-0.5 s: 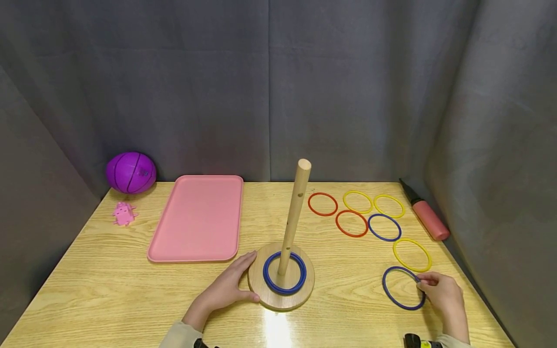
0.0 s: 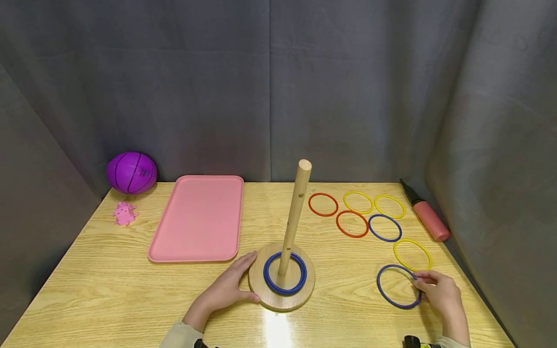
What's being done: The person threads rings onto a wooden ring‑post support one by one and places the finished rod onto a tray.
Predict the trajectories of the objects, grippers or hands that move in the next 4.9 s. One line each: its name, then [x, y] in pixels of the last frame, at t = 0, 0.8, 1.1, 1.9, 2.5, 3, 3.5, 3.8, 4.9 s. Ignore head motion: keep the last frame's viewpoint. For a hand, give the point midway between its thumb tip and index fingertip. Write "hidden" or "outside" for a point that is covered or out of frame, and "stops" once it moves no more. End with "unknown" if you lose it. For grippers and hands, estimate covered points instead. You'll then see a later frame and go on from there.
blue plastic ring: [399, 287] [377, 262] [366, 248] [345, 219] [331, 208] [318, 183] [307, 186] [306, 190] [297, 228]
right hand: [409, 272] [384, 248] [376, 234] [360, 208] [349, 193] [341, 175] [331, 179] [328, 183] [314, 215]

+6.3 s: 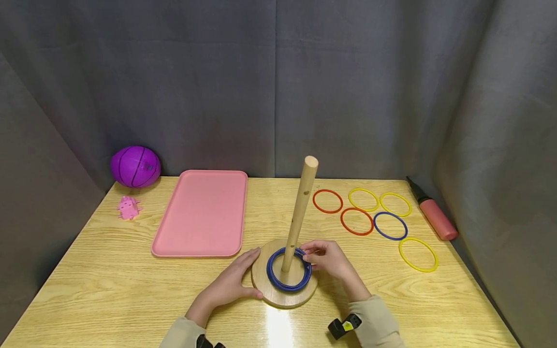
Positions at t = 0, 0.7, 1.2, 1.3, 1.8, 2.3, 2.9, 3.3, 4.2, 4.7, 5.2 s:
yellow plastic ring: [418, 255] [418, 255] [418, 255] [418, 255] [418, 255] [418, 255] [418, 255] [418, 254] [408, 250] [395, 227] [376, 207]
right hand: [302, 248] [304, 248] [318, 235] [322, 232] [346, 224] [380, 218] [411, 227] [417, 237] [416, 234] [402, 211] [386, 192]

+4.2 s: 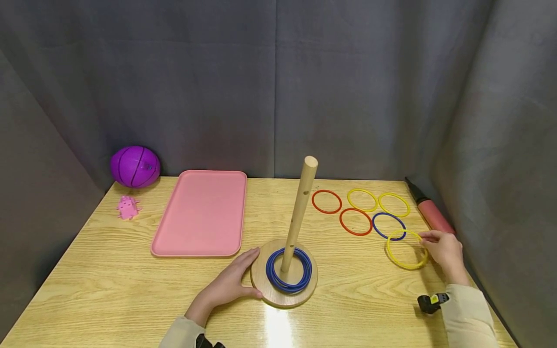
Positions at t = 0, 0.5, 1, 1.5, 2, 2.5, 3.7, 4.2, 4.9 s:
yellow plastic ring: [406, 250] [394, 227] [375, 208] [350, 196] [332, 182] [318, 184] [302, 209] [298, 226] [293, 246]
right hand: [414, 234] [401, 212] [384, 193] [358, 181] [344, 168] [333, 170] [318, 195] [314, 209] [308, 228]

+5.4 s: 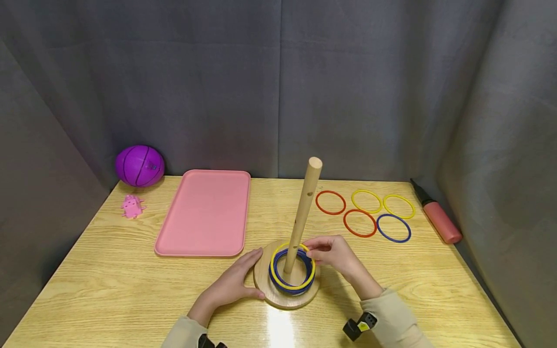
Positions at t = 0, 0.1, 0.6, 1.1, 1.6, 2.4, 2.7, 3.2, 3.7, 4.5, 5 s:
blue plastic ring: [393, 228] [393, 228] [393, 228] [393, 228] [393, 228] [393, 228] [393, 228] [393, 228] [390, 231] [392, 229] [388, 205]
right hand: [305, 245] [305, 247] [304, 249] [305, 249] [317, 240] [370, 214] [383, 211] [393, 214] [397, 226] [401, 222] [399, 198]

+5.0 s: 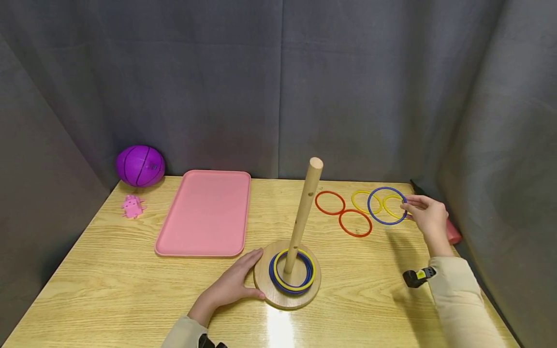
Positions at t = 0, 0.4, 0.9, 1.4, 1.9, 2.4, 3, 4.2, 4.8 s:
blue plastic ring: [387, 206] [373, 193] [359, 186] [351, 182] [321, 181] [311, 195] [309, 209] [296, 247] [295, 265]
right hand: [398, 199] [383, 185] [372, 177] [364, 169] [343, 172] [332, 184] [328, 198] [312, 232] [309, 247]

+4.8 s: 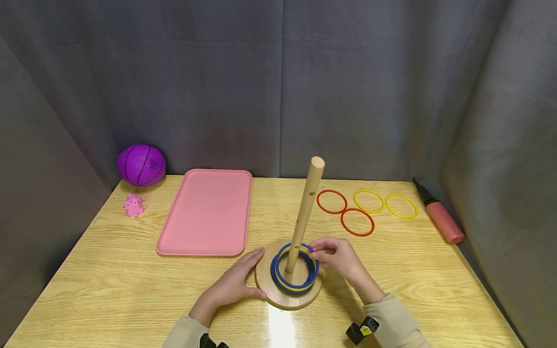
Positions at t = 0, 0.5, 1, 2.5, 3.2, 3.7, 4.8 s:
red plastic ring: [357, 222] [357, 222] [357, 222] [358, 224] [357, 223] [352, 198] [355, 167]
right hand: [310, 247] [310, 248] [324, 234] [367, 220] [367, 215] [365, 192] [374, 164]

